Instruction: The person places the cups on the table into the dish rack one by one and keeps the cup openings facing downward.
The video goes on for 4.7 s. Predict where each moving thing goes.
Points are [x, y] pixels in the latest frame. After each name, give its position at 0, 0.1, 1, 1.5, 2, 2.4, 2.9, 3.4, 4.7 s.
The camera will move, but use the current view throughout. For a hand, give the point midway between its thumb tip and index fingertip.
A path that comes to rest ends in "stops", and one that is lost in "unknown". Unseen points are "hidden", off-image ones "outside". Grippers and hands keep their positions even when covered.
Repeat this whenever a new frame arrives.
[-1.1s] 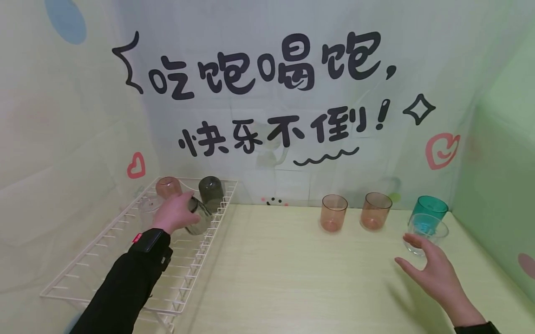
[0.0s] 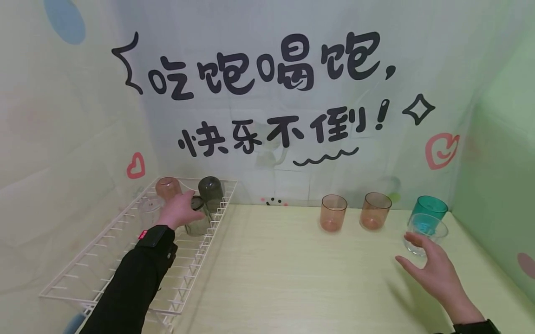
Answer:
left hand: [199, 202] [199, 202] [196, 204] [200, 207] [207, 207] [214, 211] [223, 218] [227, 224] [231, 226]
right hand: [392, 242] [391, 243] [399, 240] [402, 238] [405, 233] [405, 231] [407, 229] [406, 231] [412, 237]

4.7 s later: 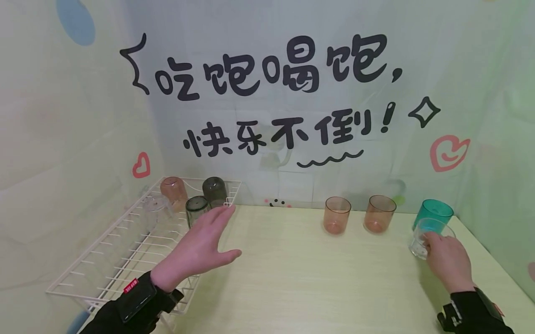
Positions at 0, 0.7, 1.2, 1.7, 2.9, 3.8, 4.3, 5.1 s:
clear faceted glass: [430, 238] [423, 243] [400, 238] [378, 230] [335, 224] [320, 225] [315, 227] [312, 230]
left hand: [235, 226] [240, 221] [246, 220] [253, 219] [268, 219] [284, 225] [290, 225] [296, 227]
right hand: [417, 241] [412, 247] [393, 245] [378, 240] [343, 236] [328, 241] [324, 242] [323, 246]

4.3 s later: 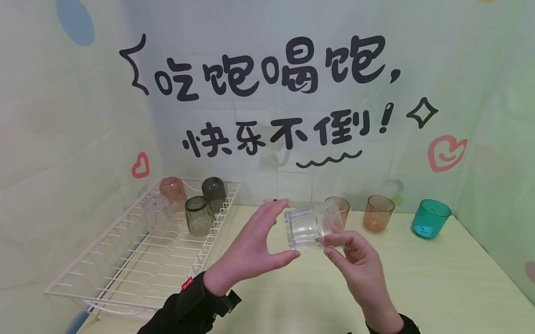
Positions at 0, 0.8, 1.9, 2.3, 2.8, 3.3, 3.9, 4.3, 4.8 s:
clear faceted glass: [313, 226] [311, 229] [306, 230] [297, 228] [282, 220] [263, 217] [242, 216] [231, 213] [217, 212]
left hand: [289, 225] [295, 227] [288, 228] [280, 225] [265, 220] [248, 218] [228, 215] [219, 212] [208, 211]
right hand: [323, 242] [322, 245] [324, 242] [326, 243] [330, 244] [343, 244] [357, 243] [366, 243] [375, 243]

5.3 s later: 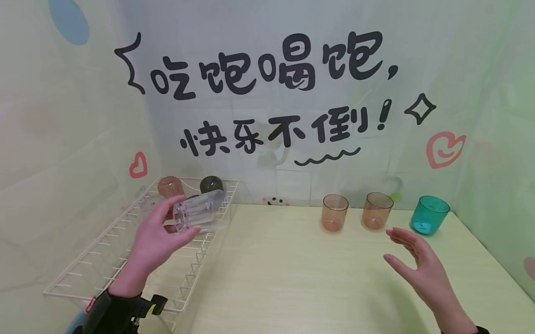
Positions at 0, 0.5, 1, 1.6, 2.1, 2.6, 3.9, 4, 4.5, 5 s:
clear faceted glass: [201, 212] [189, 210] [175, 212] [155, 217] [146, 227] [142, 239] [137, 243] [137, 243] stops
left hand: [193, 211] [182, 208] [169, 207] [154, 212] [145, 222] [140, 230] stops
right hand: [380, 239] [385, 239] [388, 239] [394, 239] [399, 237] [401, 236] [403, 231] [403, 230] [402, 223] [405, 217]

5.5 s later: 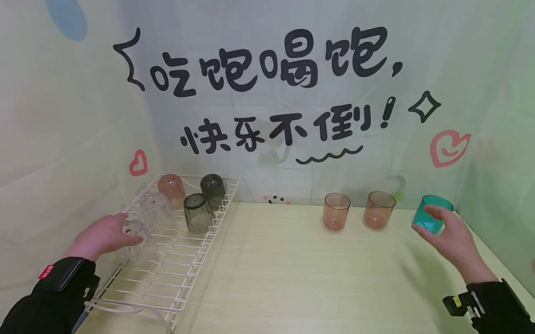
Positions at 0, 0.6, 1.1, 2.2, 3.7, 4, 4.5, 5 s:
teal cup: [432, 212] [432, 212] [432, 212] [432, 212] [432, 212] [431, 215] [432, 222] [421, 226]
left hand: [140, 228] [137, 229] [137, 227] [145, 229] [187, 238] [196, 239] [206, 241] [211, 240]
right hand: [411, 215] [409, 215] [411, 214] [418, 217] [415, 217] [419, 219] [423, 228] [415, 233]

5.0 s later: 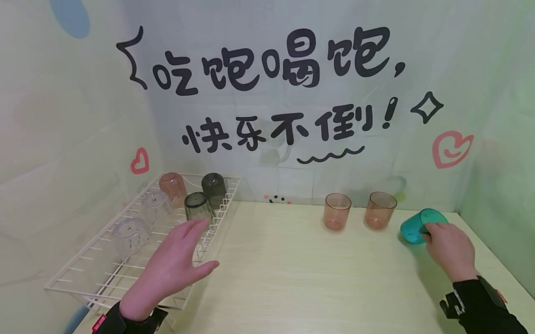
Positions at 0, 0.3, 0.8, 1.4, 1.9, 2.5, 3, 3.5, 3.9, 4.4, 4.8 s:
teal cup: [422, 226] [413, 228] [399, 228] [371, 228] [352, 225] [334, 221] [320, 225] [313, 229] [310, 232] stops
left hand: [212, 238] [215, 238] [218, 240] [233, 238] [244, 234] [260, 232] [272, 231] [286, 233] [293, 230] stops
right hand: [416, 234] [410, 237] [398, 241] [374, 239] [355, 237] [342, 234] [331, 235] [325, 237] [322, 241] stops

